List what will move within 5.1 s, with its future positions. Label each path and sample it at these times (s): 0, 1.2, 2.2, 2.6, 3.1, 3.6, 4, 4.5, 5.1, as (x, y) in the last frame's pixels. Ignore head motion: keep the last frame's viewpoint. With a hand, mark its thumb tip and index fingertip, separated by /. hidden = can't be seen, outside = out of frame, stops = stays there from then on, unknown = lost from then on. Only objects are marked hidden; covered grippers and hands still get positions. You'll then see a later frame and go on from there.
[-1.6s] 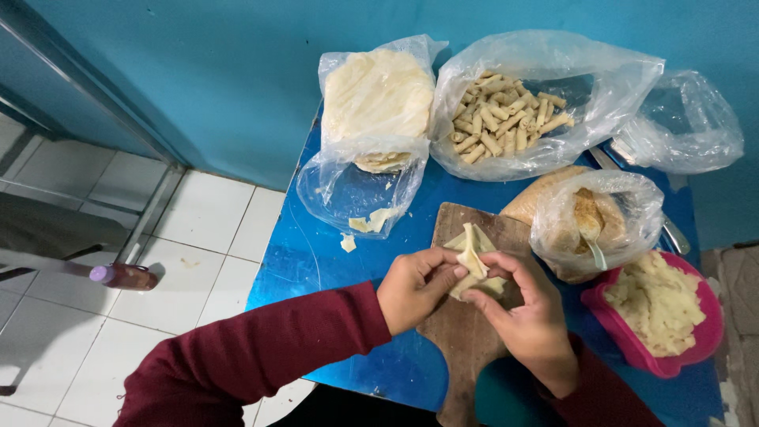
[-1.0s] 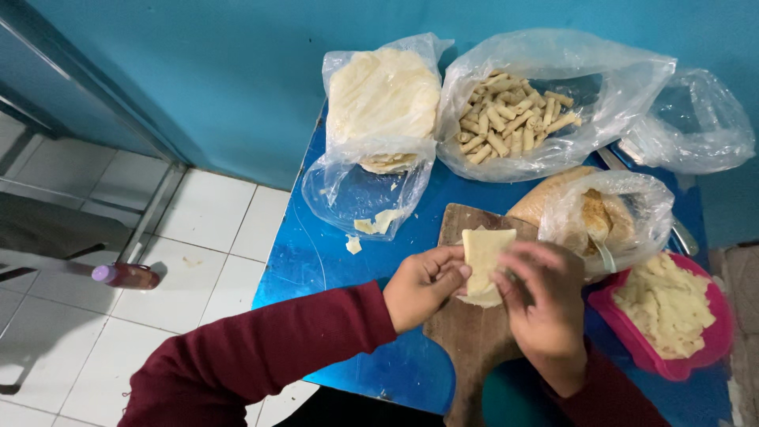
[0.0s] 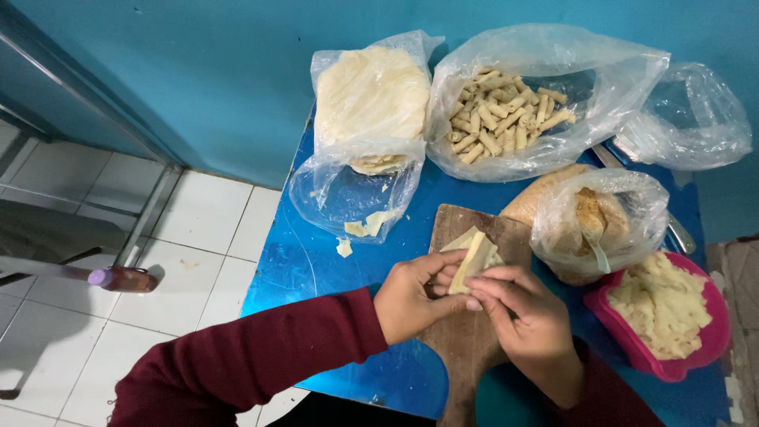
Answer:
small stack of wedge-shaped pastry wrappers: (472, 262) (428, 230) (435, 230) (437, 234) (442, 234) (445, 236) (462, 245) (472, 270) (472, 277)
thin wedge-shaped pastry wrapper: hidden (536, 265) (461, 282) (459, 288) (460, 288) (461, 289) (471, 303) stops
left hand: (469, 302)/(471, 252) (406, 233)/(414, 213) (415, 234)/(424, 215) (417, 238)/(427, 218) (421, 238)/(429, 220) (426, 240)/(432, 221) (455, 263)/(451, 240) (464, 292)/(469, 268) (465, 285)/(469, 263)
right hand: (478, 293)/(472, 279) (559, 260)/(567, 228) (487, 295)/(492, 268) (478, 306)/(477, 274) (487, 300)/(488, 270) (483, 302)/(493, 277) (491, 287)/(501, 279) (490, 289)/(494, 274) (498, 278)/(496, 270)

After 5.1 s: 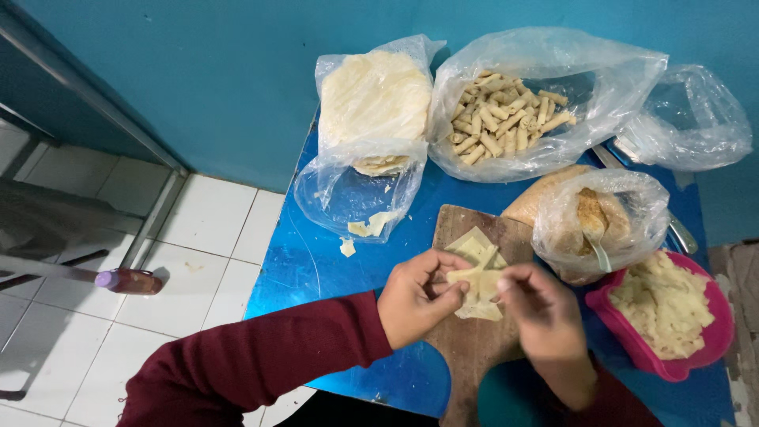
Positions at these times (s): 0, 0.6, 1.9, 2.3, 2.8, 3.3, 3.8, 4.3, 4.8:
small stack of wedge-shaped pastry wrappers: (473, 280) (453, 259) (440, 240) stops
thin wedge-shaped pastry wrapper: hidden (500, 278) (468, 299) (471, 292) (468, 286) (471, 296) (468, 296) (473, 291) (471, 289)
left hand: (467, 288)/(470, 266) (436, 252)/(439, 242) (425, 236)/(428, 224) stops
right hand: (499, 280)/(497, 273) (524, 274)/(525, 268) (481, 306)/(492, 292) (465, 325)/(471, 302) (463, 322)/(464, 314) (501, 299)/(511, 295) (494, 301)/(504, 299) (493, 300)/(499, 287) (473, 326)/(479, 314)

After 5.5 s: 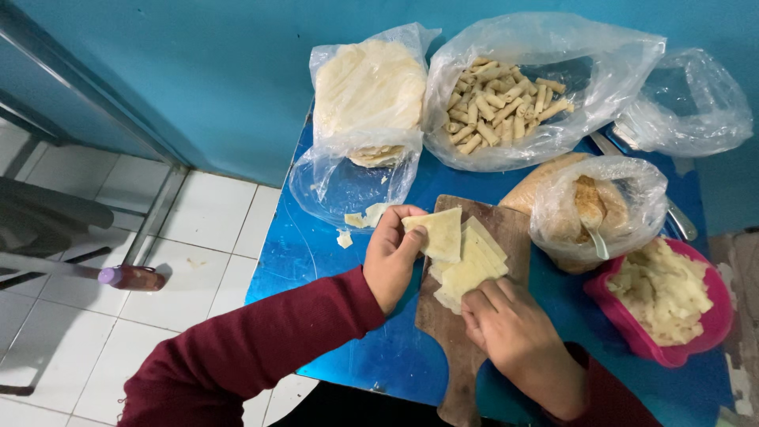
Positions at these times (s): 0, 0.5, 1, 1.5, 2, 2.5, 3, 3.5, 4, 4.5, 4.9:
small stack of wedge-shaped pastry wrappers: (438, 234) (438, 234) (440, 235) hidden hidden hidden (435, 311) (432, 234) (443, 228) (471, 266) (472, 268)
thin wedge-shaped pastry wrapper: (464, 285) (459, 286) (455, 291) (468, 294) (470, 297) (474, 299) (468, 297) (457, 291) (462, 307) stops
left hand: (421, 228)/(424, 217) (421, 229)/(424, 217) (421, 230)/(424, 219) (459, 328)/(451, 310) (459, 323)/(465, 311) (457, 322)/(465, 313) (442, 265)/(463, 267) (411, 215)/(418, 203) (432, 231)/(432, 215) (464, 281)/(467, 254) (463, 283)/(471, 252)
right hand: (463, 320)/(470, 313) (460, 322)/(467, 313) (474, 306)/(478, 297) (484, 292)/(494, 289) (486, 284)/(493, 282) (485, 275)/(491, 271) (494, 267)/(478, 244) (494, 281)/(484, 271) (498, 276)/(498, 263) (479, 286)/(487, 275) (484, 286)/(484, 273)

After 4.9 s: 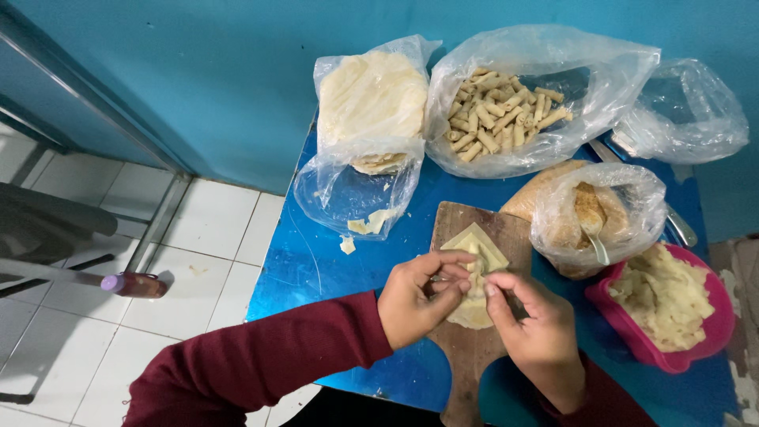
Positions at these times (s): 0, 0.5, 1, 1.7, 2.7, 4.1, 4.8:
small stack of wedge-shaped pastry wrappers: (474, 273) (472, 268) (455, 271) (430, 251) (478, 283) (421, 261) (371, 222)
thin wedge-shaped pastry wrapper: hidden hidden (492, 283) (468, 310) (463, 316) (463, 316) hidden
thin wedge-shaped pastry wrapper: hidden hidden hidden hidden hidden (516, 305) (467, 326)
left hand: (466, 288)/(473, 257) (454, 276)/(458, 247) (436, 259)/(440, 234) (413, 240)/(419, 218) (466, 280)/(467, 272) (390, 252)/(403, 231) (436, 334)/(436, 321)
right hand: (487, 290)/(487, 277) (511, 279)/(497, 274) (515, 290)/(512, 261) (486, 312)/(491, 305) (469, 307)/(484, 298) (546, 318)/(543, 313) (493, 325)/(493, 319)

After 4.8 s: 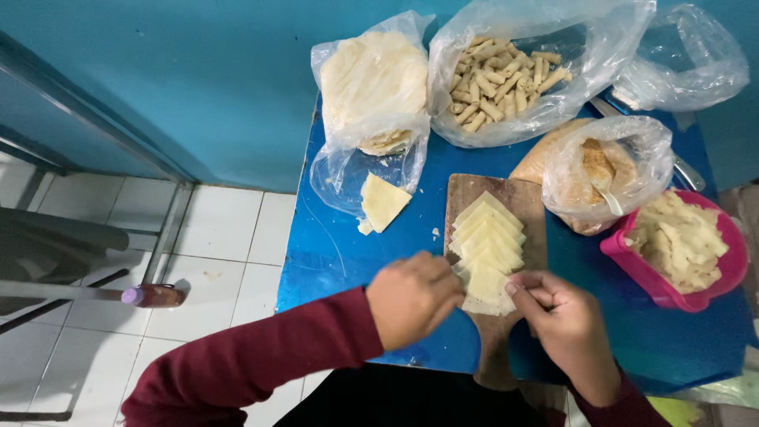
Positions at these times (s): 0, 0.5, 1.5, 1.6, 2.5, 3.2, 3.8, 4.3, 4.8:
left hand: (459, 303)/(457, 290) (455, 315)/(469, 302) (447, 315)/(458, 302) (450, 314)/(463, 300) (506, 367)/(520, 277) (470, 287)/(470, 231) stops
right hand: (512, 289)/(511, 284) (512, 301)/(519, 292) (640, 297)/(667, 259) (626, 297)/(644, 253) (626, 277)/(643, 261) (542, 306)/(504, 284) (526, 296)/(481, 279) (526, 265)/(478, 249) (520, 268)/(485, 236)

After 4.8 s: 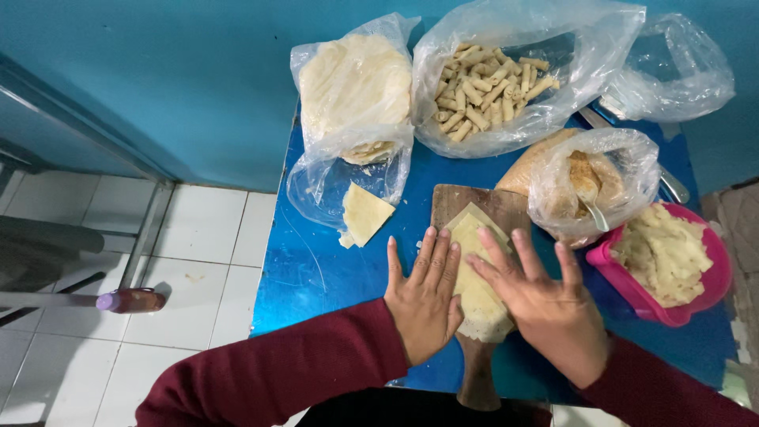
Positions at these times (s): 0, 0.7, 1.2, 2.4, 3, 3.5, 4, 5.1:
left hand: (458, 302)/(453, 244) (458, 301)/(454, 244) (458, 302)/(453, 244) (470, 300)/(458, 240) (385, 194)/(375, 184) (433, 247)/(432, 209) (455, 287)/(451, 234) (459, 290)/(450, 235)
right hand: (506, 281)/(471, 248) (505, 298)/(472, 262) (521, 300)/(482, 271) (606, 284)/(581, 246) (612, 299)/(629, 275) (615, 296)/(627, 286) (533, 292)/(517, 264) (514, 259)/(467, 238)

